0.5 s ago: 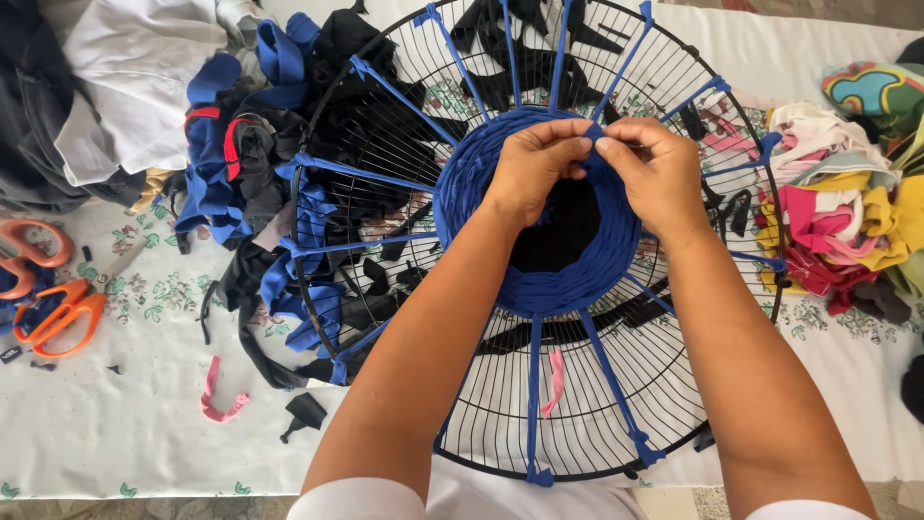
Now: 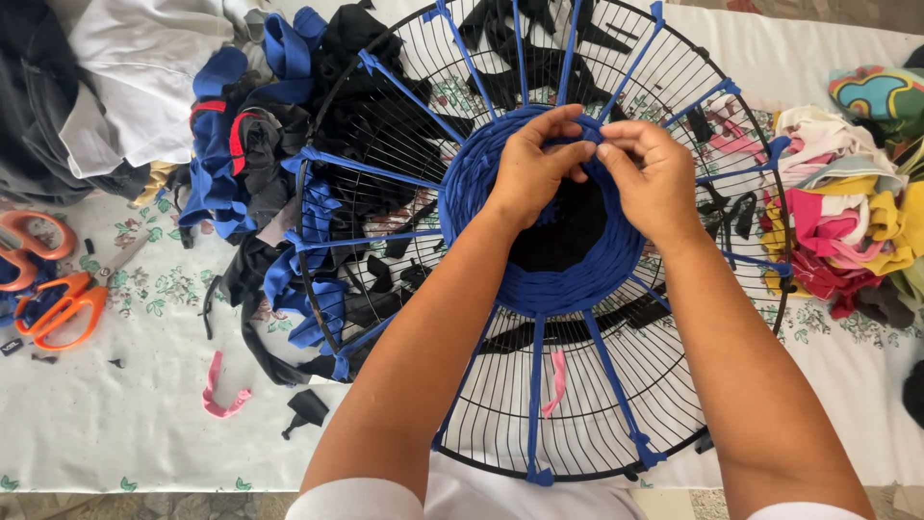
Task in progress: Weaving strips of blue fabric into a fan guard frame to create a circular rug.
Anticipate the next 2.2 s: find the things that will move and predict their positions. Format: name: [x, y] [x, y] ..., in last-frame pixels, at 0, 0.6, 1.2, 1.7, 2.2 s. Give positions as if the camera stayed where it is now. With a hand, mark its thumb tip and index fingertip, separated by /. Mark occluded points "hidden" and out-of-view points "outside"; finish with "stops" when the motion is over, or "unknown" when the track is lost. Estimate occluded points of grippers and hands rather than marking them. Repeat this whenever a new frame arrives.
blue fabric strip: [591, 131] [597, 140] [604, 152] [598, 143] [609, 145]
left hand: [586, 145]/[581, 113] [592, 152]/[591, 147] [597, 146]/[593, 149] [587, 132]/[596, 140] [600, 136]/[604, 144]
right hand: [604, 147]/[606, 133] [608, 142]/[606, 141] [615, 154]/[607, 147] [592, 153]/[606, 139] [624, 140]/[615, 143]

